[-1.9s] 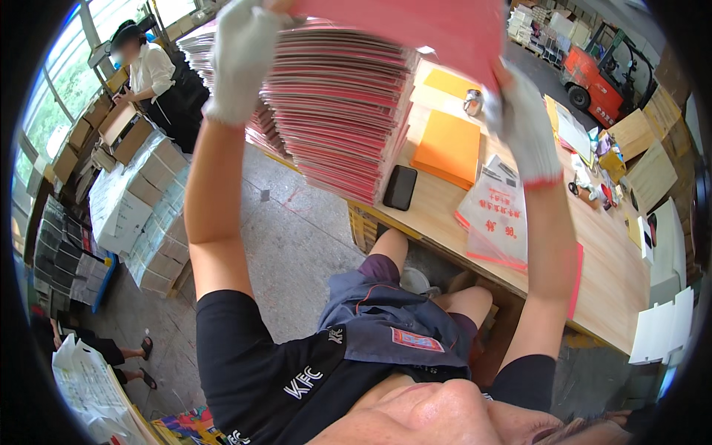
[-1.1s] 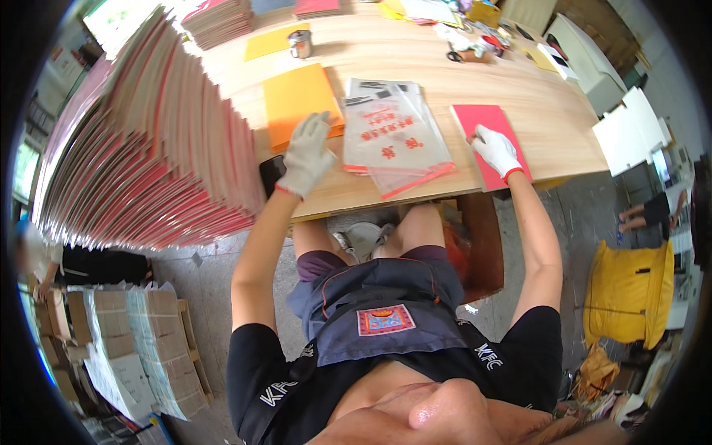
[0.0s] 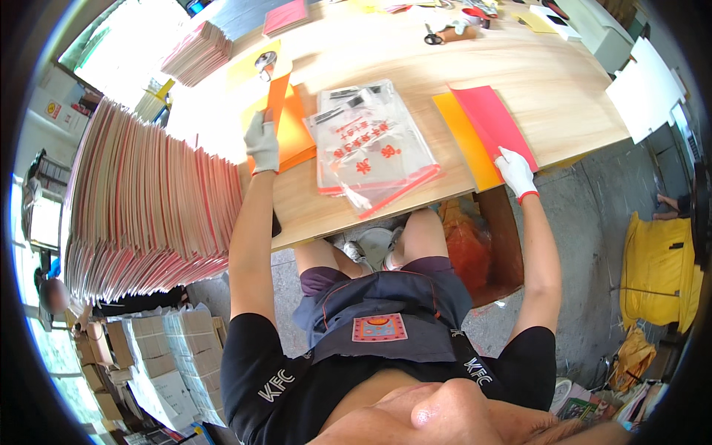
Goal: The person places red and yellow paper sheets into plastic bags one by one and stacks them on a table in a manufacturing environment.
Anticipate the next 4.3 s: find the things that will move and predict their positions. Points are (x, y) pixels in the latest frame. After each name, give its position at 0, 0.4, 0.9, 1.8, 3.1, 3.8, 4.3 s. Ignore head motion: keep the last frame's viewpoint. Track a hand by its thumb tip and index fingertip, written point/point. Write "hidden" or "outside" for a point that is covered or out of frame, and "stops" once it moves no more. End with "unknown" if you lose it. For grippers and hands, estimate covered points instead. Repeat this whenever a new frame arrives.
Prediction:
red and yellow paper sheets: (492, 126) (534, 101) (497, 141) (463, 135) (460, 138) (456, 137) (464, 140)
orange paper sheet: (277, 98) (466, 128) (448, 148) (451, 136) (452, 140) (452, 139) (460, 140)
left hand: (269, 113)/(272, 116) (488, 159)/(486, 154) (394, 202)/(386, 180) (368, 202)/(366, 180) (371, 202)/(366, 180) (370, 200)/(366, 179) (367, 197)/(364, 177)
right hand: (498, 158)/(501, 146) (543, 153)/(549, 130) (459, 192)/(473, 173) (480, 168)/(483, 163) (479, 171)/(483, 163) (484, 168)/(484, 164) (487, 167)/(484, 156)

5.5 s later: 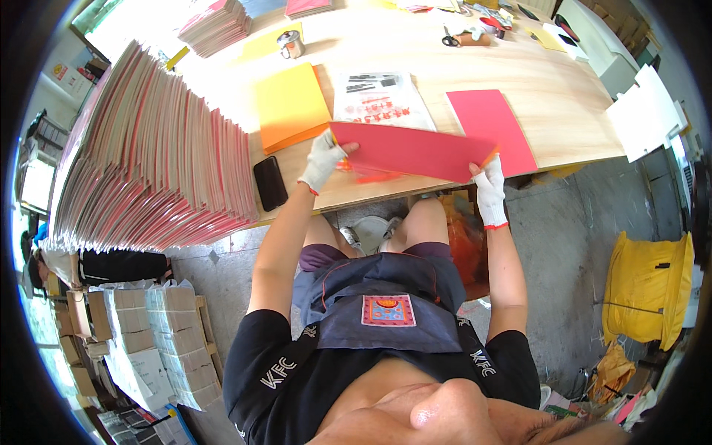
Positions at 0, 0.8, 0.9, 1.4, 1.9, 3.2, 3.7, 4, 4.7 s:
red and yellow paper sheets: (413, 152) (439, 232) (438, 232) (439, 201) (440, 196) (393, 150) (387, 155) (391, 157) (385, 162)
clear plastic bag: (378, 106) (385, 127) (386, 127) (382, 120) (381, 121) (390, 153) (385, 158) stops
left hand: (357, 143)/(356, 135) (368, 171)/(373, 157) (365, 167)/(370, 155) (366, 151)/(376, 143) (368, 167)/(380, 153) (363, 212)/(364, 215) (352, 219)/(357, 222) (348, 223)/(349, 213) (349, 212)/(345, 208)
right hand: (473, 167)/(483, 144) (499, 238)/(492, 224) (496, 243)/(487, 231) (487, 236)/(483, 224) (481, 237)/(480, 223) (390, 217)/(387, 215) (417, 205)/(417, 210) (494, 242)/(487, 240) (442, 195)/(439, 200)

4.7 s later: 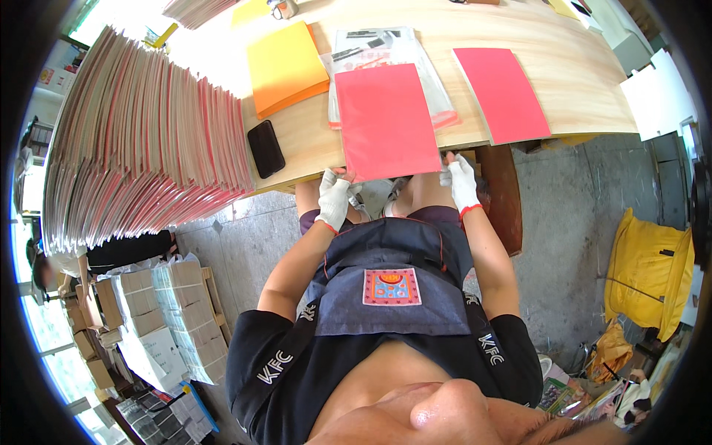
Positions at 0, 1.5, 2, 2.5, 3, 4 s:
red and yellow paper sheets: (387, 120) (73, 115) (73, 115) hidden hidden hidden
clear plastic bag: (387, 120) (73, 115) (73, 115) hidden hidden hidden
red and yellow paper sheets: (502, 93) (502, 93) (502, 84) (499, 82) (544, 65) (503, 83)
orange paper sheet: (286, 67) (286, 67) (286, 58) (278, 64) (483, 64) (476, 93)
left hand: (349, 174)/(345, 170) (288, 148)/(280, 123) (297, 96)/(295, 77) (266, 78)/(265, 74) (494, 92)/(496, 82) (380, 146)/(382, 125)
right hand: (448, 156)/(445, 161) (415, 88)/(423, 84) (495, 131)/(512, 120) (505, 123)/(509, 119) (558, 113)/(561, 94) (493, 128)/(497, 121)

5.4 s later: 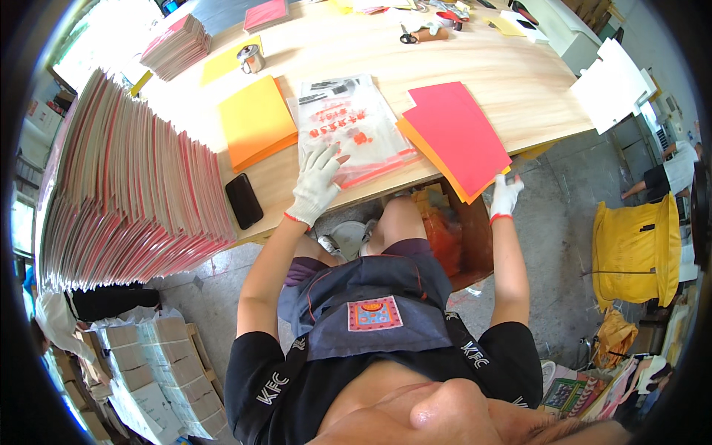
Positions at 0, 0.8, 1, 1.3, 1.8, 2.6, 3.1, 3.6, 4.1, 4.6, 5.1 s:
red and yellow paper sheets: (458, 145) (386, 158) (389, 158) (401, 157) (407, 214) (405, 192) (410, 191) (372, 155) (373, 152) (372, 160) (363, 162)
clear plastic bag: (350, 130) (350, 130) (350, 130) (350, 130) (351, 125) (339, 120) (347, 127) (371, 156) (371, 155) (370, 162) (363, 161)
left hand: (341, 178)/(345, 158) (335, 156)/(332, 145) (343, 160)/(337, 149) (349, 153)/(338, 136) (328, 182)/(328, 170) (323, 162)/(334, 148) (381, 169)/(368, 155) (384, 221)/(388, 215) (346, 221)/(347, 222) (338, 229)/(338, 228) (340, 228)/(339, 222)
right hand: (500, 169)/(511, 172) (444, 164)/(451, 145) (438, 167)/(446, 147) (450, 186)/(450, 173) (465, 226)/(456, 215) (454, 224)/(449, 212) (451, 235)/(448, 218) (409, 209)/(398, 203) (363, 223)/(362, 217) (478, 205)/(472, 205) (417, 209)/(416, 199)

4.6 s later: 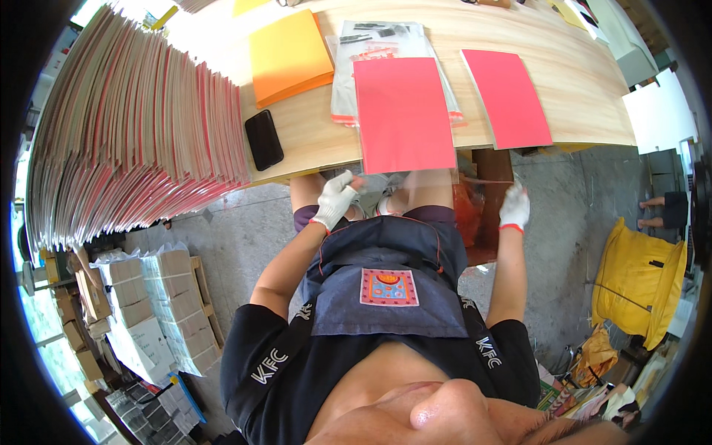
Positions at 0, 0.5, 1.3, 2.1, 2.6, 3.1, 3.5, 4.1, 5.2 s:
red and yellow paper sheets: (404, 113) (393, 114) (364, 37) (61, 114) (61, 114) (61, 114) hidden hidden hidden
clear plastic bag: (404, 116) (395, 114) (360, 38) (61, 114) (61, 114) (61, 114) hidden hidden hidden
red and yellow paper sheets: (507, 98) (507, 98) (507, 98) (507, 98) (507, 98) (509, 88) (531, 91) (529, 93) (492, 86)
orange paper sheet: (289, 57) (289, 57) (289, 57) (289, 57) (289, 57) (284, 54) outside (481, 110) (491, 84)
left hand: (359, 183)/(359, 182) (362, 183)/(362, 177) (280, 222)/(252, 182) (87, 276)/(63, 251) (307, 84)/(300, 65) (295, 82)/(294, 70) (359, 23)/(365, 12) (492, 183)/(500, 170) (346, 345)/(346, 338)
right hand: (507, 184)/(501, 183) (448, 176)/(449, 166) (420, 128)/(404, 134) (187, 64)/(206, 80) (490, 131)/(508, 120) (503, 131)/(512, 130) (519, 126)/(521, 118) (500, 129)/(505, 117) (509, 126)/(511, 116)

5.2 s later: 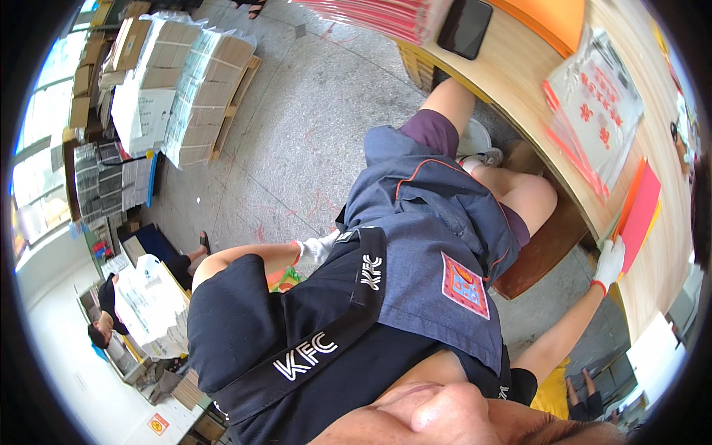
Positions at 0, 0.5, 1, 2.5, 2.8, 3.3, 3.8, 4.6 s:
red and yellow paper sheets: (639, 214) (642, 219) (647, 226) (645, 226) (634, 189) (613, 176) (595, 231) (576, 276)
orange paper sheet: (631, 200) (627, 204) (630, 206) (602, 273) (627, 247) hidden hidden hidden
left hand: (343, 249)/(347, 242) (323, 218)/(327, 213) (423, 187)/(441, 176) (599, 150)/(618, 120) (595, 98)/(597, 82) (574, 121)/(577, 94) (587, 151)/(592, 124) (561, 133)/(574, 125)
right hand: (612, 240)/(618, 236) (612, 240)/(617, 235) (610, 240)/(615, 237) (608, 276)/(621, 270) (614, 219)/(629, 212) (608, 215)/(621, 209) (592, 265)/(598, 252) (564, 301)/(571, 277)

